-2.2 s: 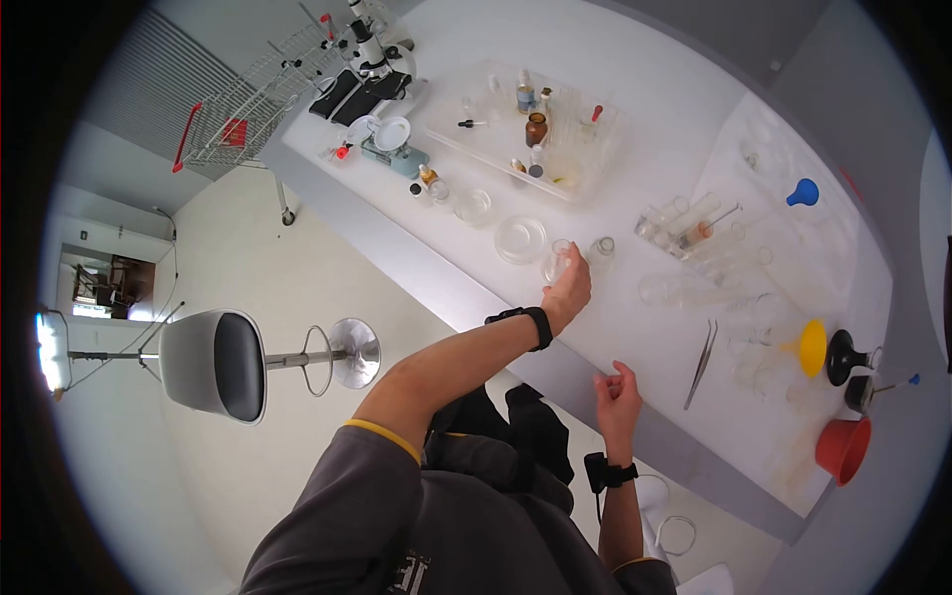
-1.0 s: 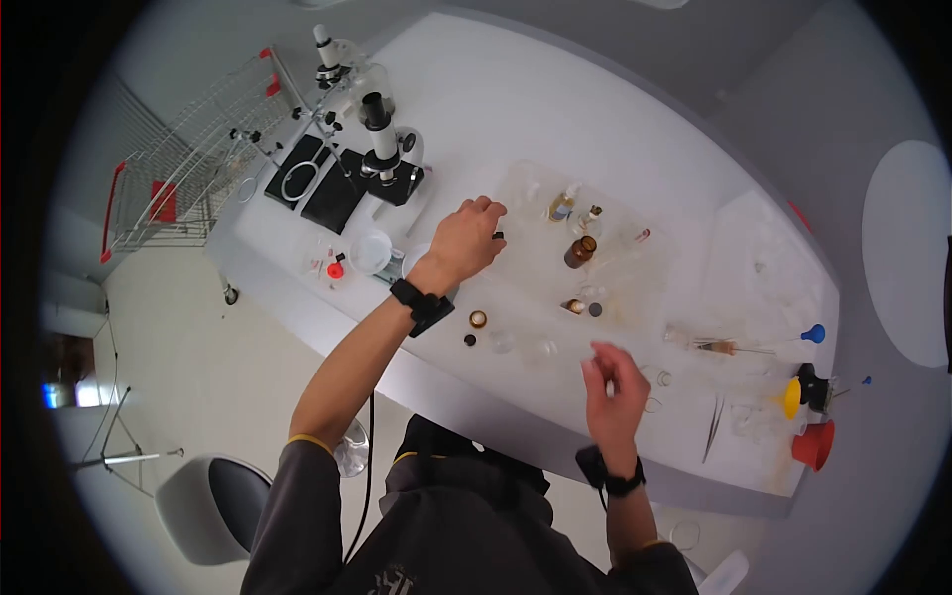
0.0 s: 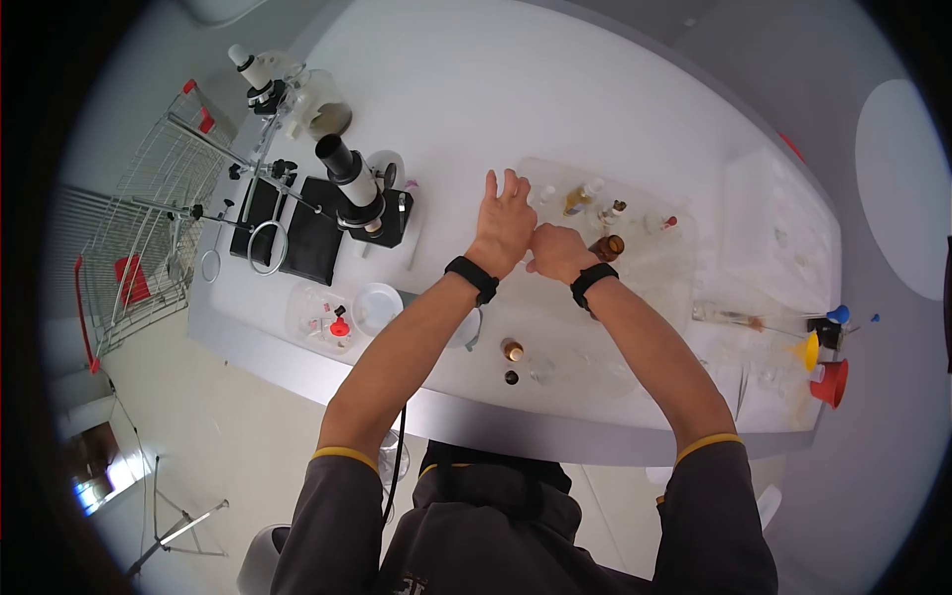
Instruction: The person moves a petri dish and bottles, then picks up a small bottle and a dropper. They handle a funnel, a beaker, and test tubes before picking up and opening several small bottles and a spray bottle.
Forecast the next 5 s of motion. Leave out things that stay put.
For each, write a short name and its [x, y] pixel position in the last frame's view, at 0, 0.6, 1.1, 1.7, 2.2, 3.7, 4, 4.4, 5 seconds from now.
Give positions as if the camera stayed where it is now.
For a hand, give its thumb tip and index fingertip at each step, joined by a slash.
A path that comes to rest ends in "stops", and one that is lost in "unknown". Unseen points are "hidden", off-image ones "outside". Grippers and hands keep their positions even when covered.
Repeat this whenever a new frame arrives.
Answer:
small clear glass vial: hidden [516, 231] [471, 394] [490, 376] stops
small dropper bottle with black top: hidden [555, 238] [574, 434] [537, 392] stops
round clear glass flask: hidden hidden [537, 202] [537, 202] [537, 202] [541, 191] [542, 190] [570, 199] [729, 425]
wide-mouth amber bottle: [607, 248] [607, 248] [607, 248] [607, 248] [607, 248] [612, 269] [628, 283] [684, 327] [770, 447]
left hand: [516, 232]/[511, 222] [511, 248]/[510, 215] [476, 399]/[465, 381] [493, 389]/[484, 364] [503, 352]/[498, 326] [560, 233]/[530, 189] [565, 235]/[533, 187] [593, 255]/[559, 186] [725, 465]/[750, 421]
right hand: [534, 267]/[533, 251] [568, 257]/[573, 243] [566, 440]/[571, 425] [531, 399]/[539, 382] [566, 421]/[575, 404] [622, 287]/[634, 275] [637, 300]/[650, 288] [696, 345]/[713, 330] [779, 458]/[788, 447]

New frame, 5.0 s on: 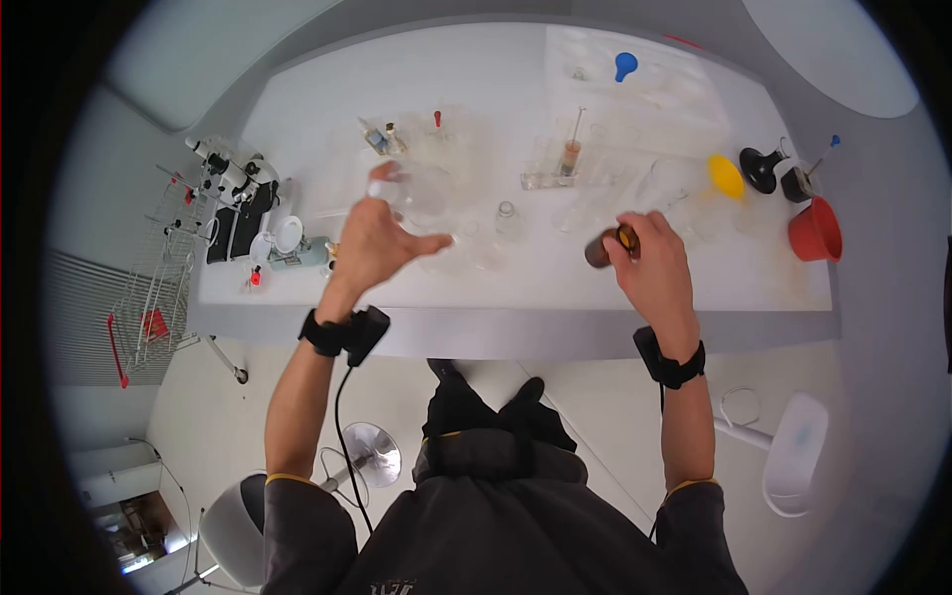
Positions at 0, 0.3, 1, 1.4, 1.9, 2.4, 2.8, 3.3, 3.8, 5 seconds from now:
round clear glass flask: [418, 192] [524, 271] [538, 260] stops
wide-mouth amber bottle: [611, 245] [625, 296] [595, 256] stops
spray bottle with blue label: [373, 138] [373, 138] [373, 138] [373, 138] [373, 138] [373, 138] [373, 138] [373, 132] [304, 103] [303, 203]
left hand: [444, 240]/[400, 164] [535, 308]/[507, 236] [554, 285]/[531, 234] [559, 287]/[523, 245] [447, 303]/[420, 285] [360, 190]/[352, 180] [358, 152]/[345, 143] [380, 139]/[370, 139] [310, 109]/[304, 110] [302, 212]/[301, 198]
right hand: [612, 242]/[622, 223] [629, 293]/[636, 278] [599, 256]/[597, 239] [609, 269]/[611, 230] [622, 292]/[623, 271] [508, 281]/[508, 275] [383, 217]/[379, 205] [399, 248]/[399, 237] [347, 221]/[347, 211] [365, 196]/[364, 197]

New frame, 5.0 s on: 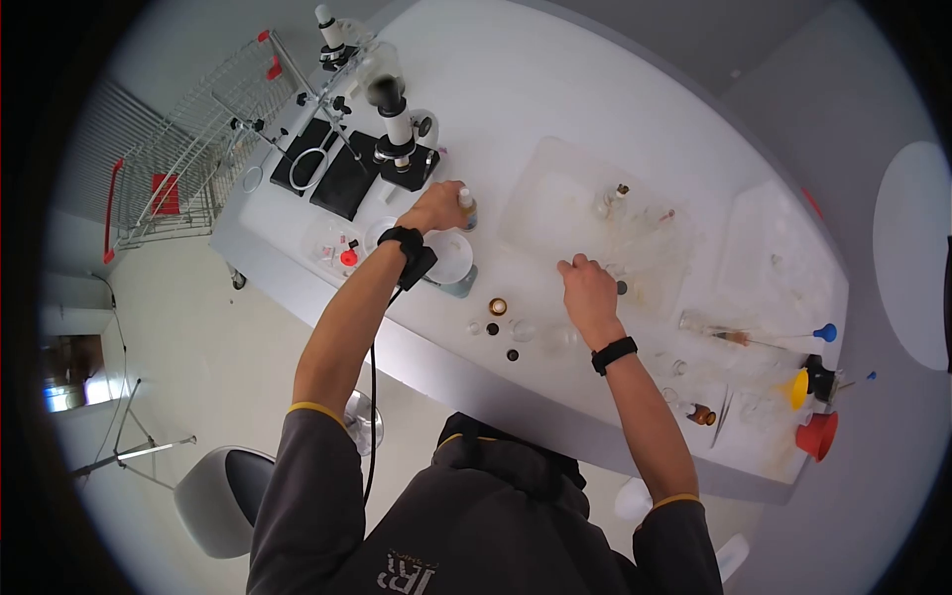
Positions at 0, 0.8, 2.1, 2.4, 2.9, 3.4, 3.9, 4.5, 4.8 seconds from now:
translucent plastic tray: [598, 228] [618, 222] [608, 217] stops
yellow-stained glass beaker: [643, 293] [643, 293] [672, 264] [674, 264] [668, 320] [649, 329] hidden hidden hidden
small amber dropper bottle: [600, 290] [600, 290] hidden [621, 268] [619, 270] [616, 271] [621, 282] hidden hidden
left hand: [463, 224]/[464, 198] [497, 278]/[485, 240] [621, 272]/[628, 274] [622, 274]/[626, 275] [625, 257]/[617, 258] [618, 265]/[607, 256] [627, 277]/[618, 268] [557, 293]/[550, 286] [581, 286]/[580, 269]
right hand: [572, 278]/[569, 276] [578, 269]/[576, 267] [641, 282]/[665, 267] [651, 285]/[671, 264] [659, 346]/[696, 310] [631, 339]/[661, 316] [638, 311]/[666, 296] [636, 276]/[653, 265] [621, 272]/[638, 263]

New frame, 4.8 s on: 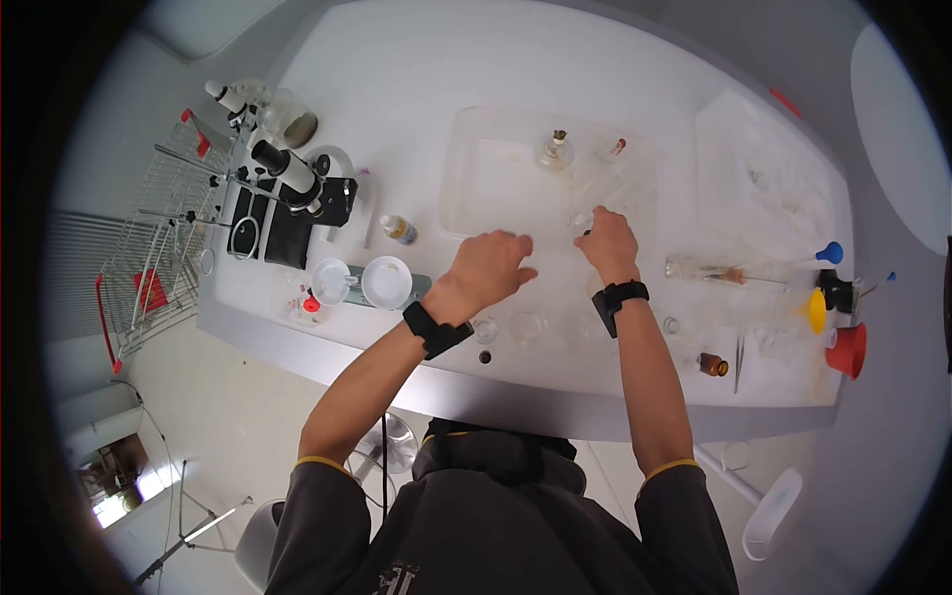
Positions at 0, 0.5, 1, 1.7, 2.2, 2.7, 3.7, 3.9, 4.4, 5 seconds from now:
translucent plastic tray: [549, 181] [549, 181] [549, 181] [549, 181] [549, 181] [550, 179] [562, 144] [560, 141] [553, 148] [548, 145]
small clear bottle with white top: [580, 219] [583, 221] [464, 250] [468, 285] stops
small jar with gray lid: [588, 234] [587, 229] [577, 264] [549, 292] stops
glass alcohol lamp: [555, 150] [555, 150] [555, 150] [555, 150] [555, 150] [557, 149] [469, 209] [473, 240] [467, 249] [464, 250]
left hand: [526, 274]/[521, 256] [572, 232]/[575, 217] [466, 264]/[467, 244] [452, 298]/[458, 279] [519, 189]/[508, 148] [556, 177]/[544, 137] [476, 240]/[458, 190] [479, 268]/[461, 222] [473, 273]/[458, 223] [531, 198]/[516, 153]
right hand: [579, 240]/[594, 224] [588, 235]/[586, 224] [566, 270]/[569, 245] [542, 307]/[543, 281] [558, 265]/[566, 244] [566, 257]/[565, 248] [578, 201]/[578, 204] [583, 203]/[578, 207] [585, 208]/[579, 209] [575, 216]/[571, 218]

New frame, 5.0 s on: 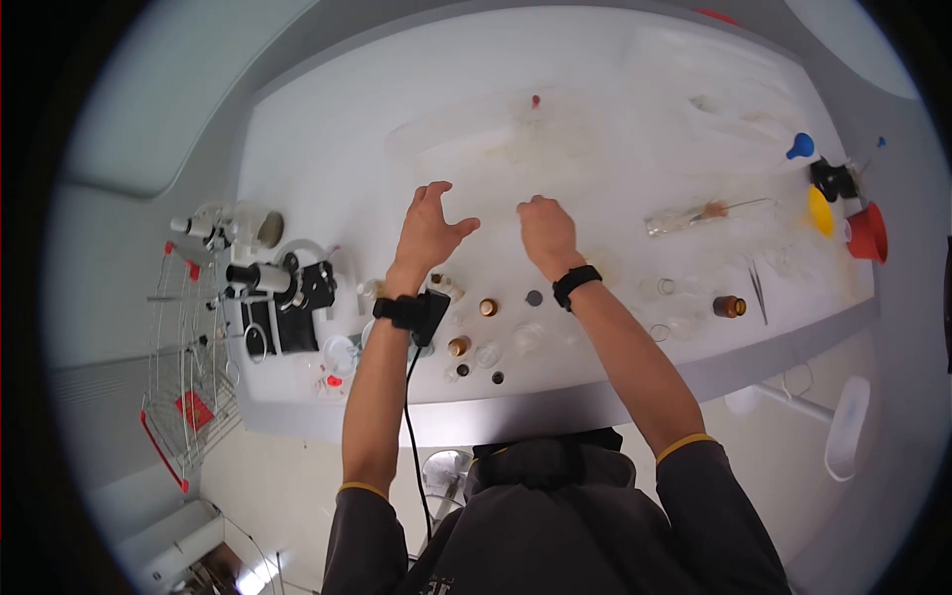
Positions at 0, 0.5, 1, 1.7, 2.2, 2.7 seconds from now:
clear rack of test tubes: [538, 146] [540, 147] [527, 130] [445, 157] [476, 253] [509, 242]
left hand: [475, 221]/[446, 185] [525, 191]/[512, 138] [514, 179]/[495, 145] [443, 219]/[416, 173] [477, 310]/[453, 245] [487, 298]/[458, 229]
right hand: [528, 218]/[526, 221] [526, 226]/[525, 221] [529, 225]/[526, 222] [524, 212]/[520, 212] [566, 228]/[549, 227] [554, 262]/[555, 241]

